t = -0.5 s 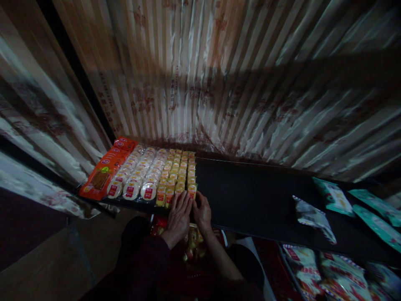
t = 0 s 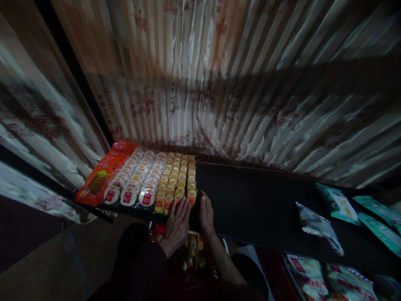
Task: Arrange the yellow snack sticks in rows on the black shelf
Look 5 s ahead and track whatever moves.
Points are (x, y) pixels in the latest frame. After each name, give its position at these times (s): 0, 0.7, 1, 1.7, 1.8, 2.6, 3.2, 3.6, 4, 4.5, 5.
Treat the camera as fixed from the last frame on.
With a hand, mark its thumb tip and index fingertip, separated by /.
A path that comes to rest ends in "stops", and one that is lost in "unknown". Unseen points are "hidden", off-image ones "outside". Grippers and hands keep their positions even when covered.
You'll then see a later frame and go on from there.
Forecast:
left hand: (187, 219)/(193, 205) (189, 218)/(193, 204) (193, 217)/(196, 203) (192, 213)/(196, 200) (191, 212)/(196, 199) (192, 213)/(196, 199) (188, 213)/(196, 199) (192, 215)/(195, 199) (190, 214)/(195, 199) (184, 220)/(188, 206) (169, 208)/(167, 195)
right hand: (204, 197)/(201, 192) (198, 188)/(198, 182) (205, 186)/(200, 180) (204, 179)/(197, 173) (205, 176)/(198, 171) (204, 169)/(199, 166) (205, 168)/(199, 165) (201, 174)/(197, 170) (207, 180)/(202, 175) (212, 204)/(206, 196) (193, 199)/(199, 191)

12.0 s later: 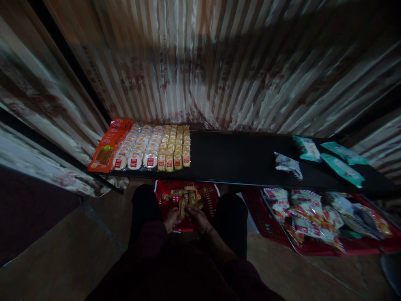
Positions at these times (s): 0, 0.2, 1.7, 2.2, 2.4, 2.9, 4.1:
yellow snack stick packet: (182, 208) (182, 209) (191, 207) (195, 201) (197, 198) (200, 186) (205, 152)
right hand: (189, 210)/(188, 207) (188, 210)/(187, 207) (190, 210)/(190, 206) (196, 206)/(196, 199) (198, 203)/(199, 196) (200, 194)/(202, 186) (206, 160)/(206, 157)

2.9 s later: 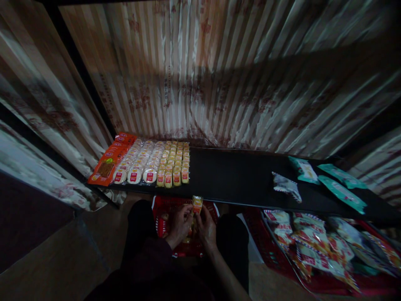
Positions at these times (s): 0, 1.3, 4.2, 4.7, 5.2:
yellow snack stick packet: (197, 205) (203, 170) hidden (193, 149) (193, 149)
left hand: (192, 215)/(196, 208) (202, 177)/(202, 173) unknown
right hand: (198, 213)/(200, 205) (204, 177)/(205, 174) unknown

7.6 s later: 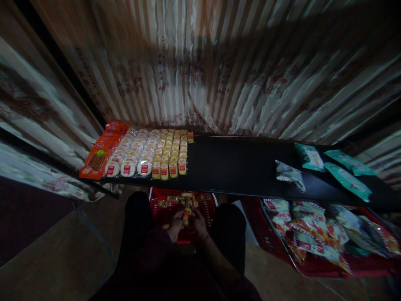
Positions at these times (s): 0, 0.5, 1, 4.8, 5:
left hand: (185, 221)/(185, 212) (184, 221)/(185, 214) (179, 213)/(177, 214) (181, 217)/(183, 213) (181, 216)/(183, 213)
right hand: (188, 215)/(190, 207) (191, 215)/(193, 210) (188, 216)/(190, 218) unknown

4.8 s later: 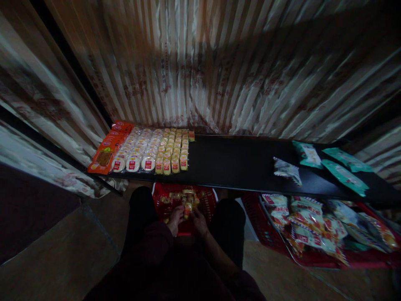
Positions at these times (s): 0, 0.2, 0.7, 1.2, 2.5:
yellow snack stick packet: (187, 210) (188, 209) (191, 208) (195, 204) (202, 169)
left hand: (183, 210)/(185, 207) (183, 209)/(185, 207) (186, 208)/(188, 206) (190, 206)/(193, 205) (200, 176)/(203, 172)

